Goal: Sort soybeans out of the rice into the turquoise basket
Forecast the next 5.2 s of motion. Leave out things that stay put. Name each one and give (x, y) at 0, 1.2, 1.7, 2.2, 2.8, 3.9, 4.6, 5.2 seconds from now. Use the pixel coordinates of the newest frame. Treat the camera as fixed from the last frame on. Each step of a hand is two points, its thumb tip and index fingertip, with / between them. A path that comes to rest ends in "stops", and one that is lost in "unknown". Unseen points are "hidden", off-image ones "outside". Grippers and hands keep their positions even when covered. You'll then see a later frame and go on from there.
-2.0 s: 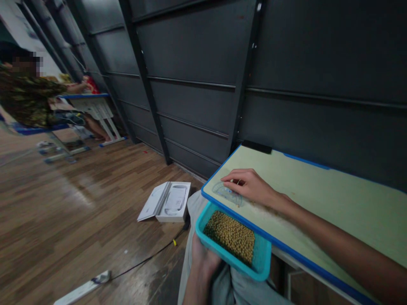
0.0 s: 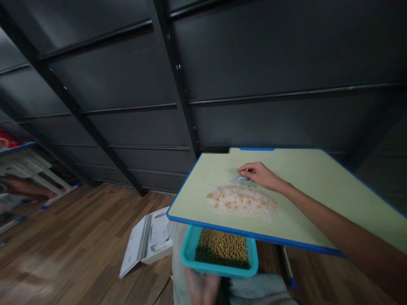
turquoise basket of soybeans: (220, 249) (225, 253) (225, 253) (225, 253) (225, 253) (226, 253) (225, 253) (234, 255)
clear plastic protractor: (243, 180) (230, 186) (228, 189) (228, 189) (227, 209) (223, 218) (224, 214) (240, 208)
left hand: (196, 249)/(200, 239) (200, 244)/(205, 234) (201, 244)/(205, 237) (200, 244)/(206, 236) (201, 244)/(206, 238) (201, 243)/(206, 233) (201, 243)/(206, 233) (209, 245)/(213, 236)
right hand: (241, 173)/(236, 173) (233, 179)/(227, 179) (231, 182)/(223, 182) (232, 182)/(224, 181) (227, 201)/(215, 201) (224, 211)/(213, 211) (225, 209)/(214, 207) (243, 203)/(232, 202)

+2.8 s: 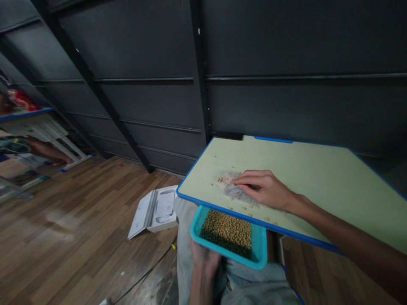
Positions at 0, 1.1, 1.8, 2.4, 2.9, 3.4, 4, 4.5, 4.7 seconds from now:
turquoise basket of soybeans: (229, 235) (230, 234) (230, 235) (238, 238) (242, 242) (249, 245) stops
clear plastic protractor: (240, 194) (235, 203) (236, 198) (255, 195) (257, 200) (257, 208) (256, 209) (263, 211) (261, 209)
left hand: (206, 223)/(212, 219) (206, 222)/(212, 214) (206, 222)/(212, 214) (214, 225)/(219, 218) (220, 228)/(222, 220) (224, 224)/(229, 212) stops
right hand: (241, 187)/(229, 184) (237, 196)/(226, 194) (237, 193)/(227, 191) (258, 191)/(247, 188) (260, 196)/(248, 193) (259, 202)/(248, 200) (259, 205)/(247, 202) (264, 205)/(254, 206) (261, 205)/(251, 205)

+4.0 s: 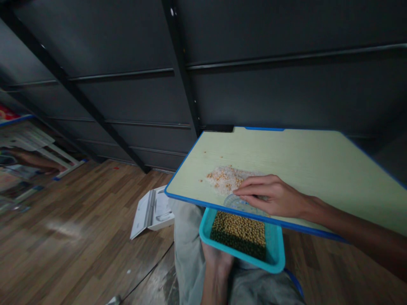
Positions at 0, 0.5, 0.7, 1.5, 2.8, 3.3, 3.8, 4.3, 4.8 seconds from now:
turquoise basket of soybeans: (242, 237) (242, 237) (242, 238) (240, 236) (237, 235) (237, 234) (235, 234) (228, 232) (229, 232)
clear plastic protractor: (243, 204) (249, 205) (247, 204) (242, 185) (230, 191) (232, 183) (236, 177) (237, 176) (236, 185)
left hand: (216, 217)/(222, 206) (219, 218)/(224, 205) (218, 218)/(222, 206) (215, 220)/(218, 213) (213, 218)/(217, 212) (212, 220)/(217, 216) (210, 220)/(215, 217) (205, 218)/(209, 213) (205, 218)/(209, 211)
right hand: (246, 199)/(233, 198) (251, 199)/(240, 201) (248, 199)/(238, 200) (249, 184)/(235, 183) (234, 188)/(221, 187) (235, 180)/(223, 176) (241, 174)/(229, 170) (244, 175)/(232, 172) (243, 184)/(230, 181)

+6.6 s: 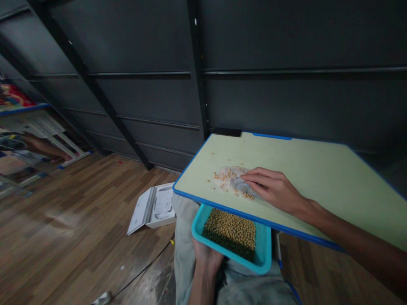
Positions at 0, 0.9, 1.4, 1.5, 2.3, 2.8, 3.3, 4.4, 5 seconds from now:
clear plastic protractor: (244, 186) (243, 194) (240, 197) (239, 197) (241, 191) (242, 184) (241, 187) (239, 203) (242, 186)
right hand: (251, 184)/(240, 180) (246, 192)/(236, 187) (244, 194)/(233, 189) (242, 195)/(231, 190) (245, 189)/(234, 185) (250, 182)/(239, 178) (247, 185)/(237, 182) (242, 200)/(232, 197) (248, 185)/(237, 181)

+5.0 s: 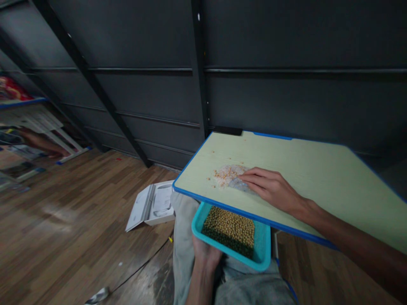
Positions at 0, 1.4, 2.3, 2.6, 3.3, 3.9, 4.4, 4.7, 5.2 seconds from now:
turquoise basket of soybeans: (231, 234) (231, 234) (232, 235) (231, 233) (247, 243) (248, 244) (251, 243) (249, 242) (240, 238)
clear plastic protractor: (242, 185) (242, 189) (239, 201) (250, 178) (293, 181) (286, 183) (273, 180) (270, 181) (251, 177)
left hand: (209, 221)/(211, 215) (209, 220)/(212, 212) (211, 219)/(214, 209) (209, 219)/(213, 212) (227, 224)/(230, 213) (228, 223)/(231, 212) (226, 221)/(231, 217) (225, 221)/(230, 214) (216, 218)/(222, 214)
right hand: (249, 184)/(237, 179) (247, 186)/(236, 182) (242, 199)/(232, 195) (256, 175)/(246, 172) (296, 172)/(287, 168) (290, 174)/(283, 174) (277, 170)/(270, 170) (274, 170)/(267, 170) (255, 171)/(246, 167)

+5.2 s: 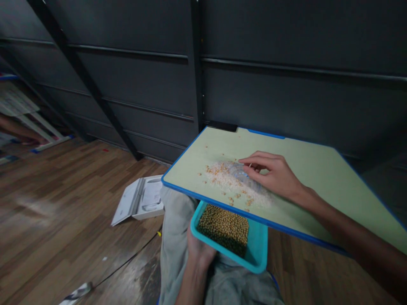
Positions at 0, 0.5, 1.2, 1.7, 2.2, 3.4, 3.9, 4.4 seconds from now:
clear plastic protractor: (243, 175) (234, 185) (232, 189) (231, 194) (229, 195) (235, 191) (233, 196) (232, 196)
left hand: (205, 214)/(212, 210) (201, 216)/(206, 209) (201, 214)/(206, 205) stops
right hand: (247, 169)/(238, 164) (236, 182)/(227, 177) (234, 186)/(226, 181) (233, 190)/(223, 184) (232, 190)/(223, 185) (238, 183)/(230, 182) (236, 187)/(228, 186) (234, 189)/(227, 188)

